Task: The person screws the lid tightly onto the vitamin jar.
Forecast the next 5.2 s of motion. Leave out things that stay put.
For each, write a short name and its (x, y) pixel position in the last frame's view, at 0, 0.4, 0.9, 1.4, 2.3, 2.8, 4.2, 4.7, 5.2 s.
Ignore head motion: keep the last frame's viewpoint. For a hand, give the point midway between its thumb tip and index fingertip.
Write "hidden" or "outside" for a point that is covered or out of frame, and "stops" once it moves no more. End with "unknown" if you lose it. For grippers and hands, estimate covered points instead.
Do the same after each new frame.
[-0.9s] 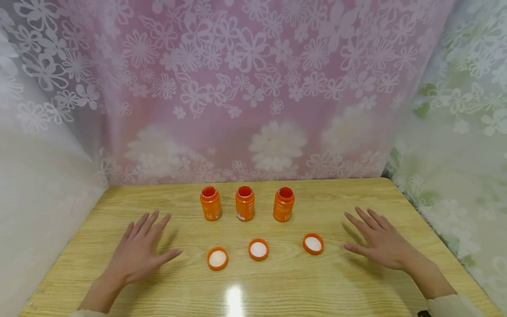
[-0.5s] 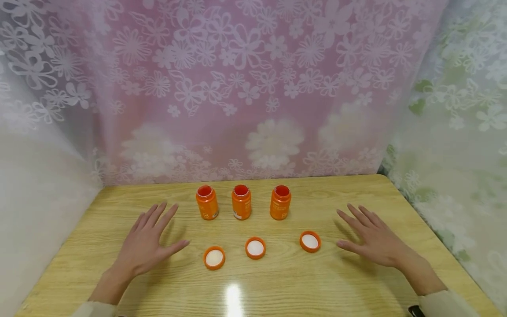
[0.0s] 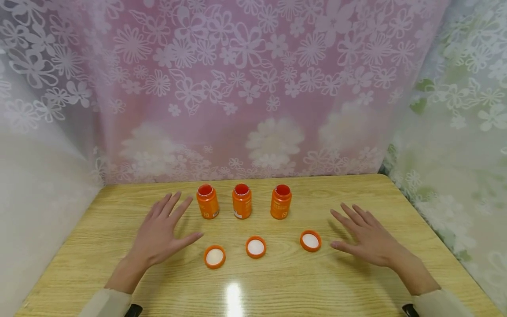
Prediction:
left hand: (203, 215) (221, 209) (252, 205) (279, 202) (292, 190) (289, 192) (289, 197) stops

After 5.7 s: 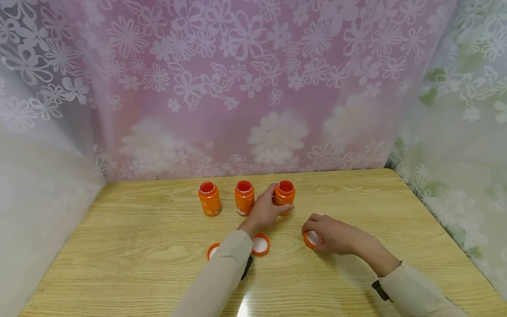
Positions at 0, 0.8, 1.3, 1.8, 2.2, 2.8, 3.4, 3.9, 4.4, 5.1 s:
orange jar lid with white liner: (313, 239) (317, 232) (320, 214) (314, 186) (307, 173) (296, 175) (288, 179) (286, 180) (286, 183) (285, 185)
right hand: (314, 241) (316, 231) (318, 216) (311, 187) (305, 173) (299, 177) (291, 182) (289, 184) (288, 188) (289, 190)

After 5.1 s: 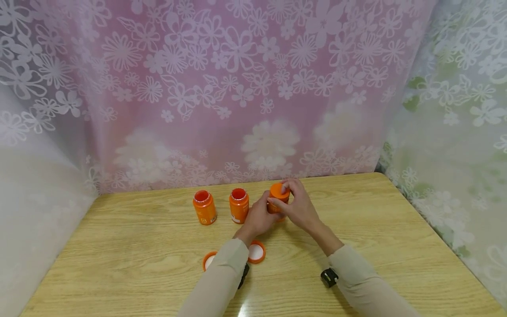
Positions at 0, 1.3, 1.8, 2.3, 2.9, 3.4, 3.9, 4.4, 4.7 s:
right hand: (282, 197) (280, 197) (278, 195) (279, 197) (274, 188) (279, 196) (277, 193) (275, 188) (277, 197)

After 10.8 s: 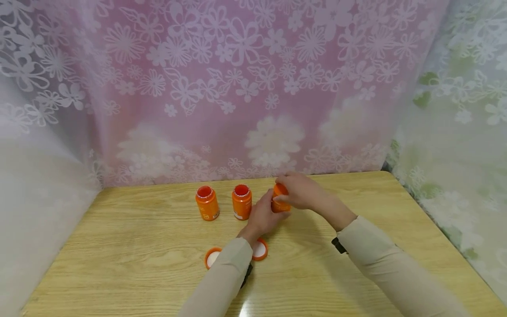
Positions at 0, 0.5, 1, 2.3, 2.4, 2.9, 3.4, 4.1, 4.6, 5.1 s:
left hand: (289, 201) (289, 201) (290, 200) (247, 183) (246, 186) (246, 192) (252, 197) stops
right hand: (281, 191) (279, 192) (280, 192) (270, 186) (268, 189) (264, 202) (262, 217) (258, 247) (257, 253) (257, 253)

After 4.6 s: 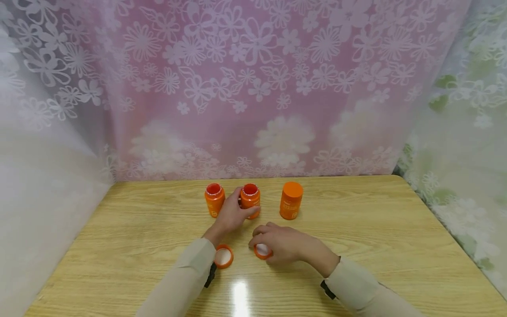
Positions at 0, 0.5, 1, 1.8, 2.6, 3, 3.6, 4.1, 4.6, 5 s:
orange jar lid with white liner: (264, 249) (262, 249) (263, 247) (269, 217) (260, 181) (254, 181) (252, 183) (250, 186) stops
right hand: (264, 252) (264, 252) (266, 248) (266, 219) (259, 182) (256, 180) (254, 187) (252, 191) (252, 194) (250, 187)

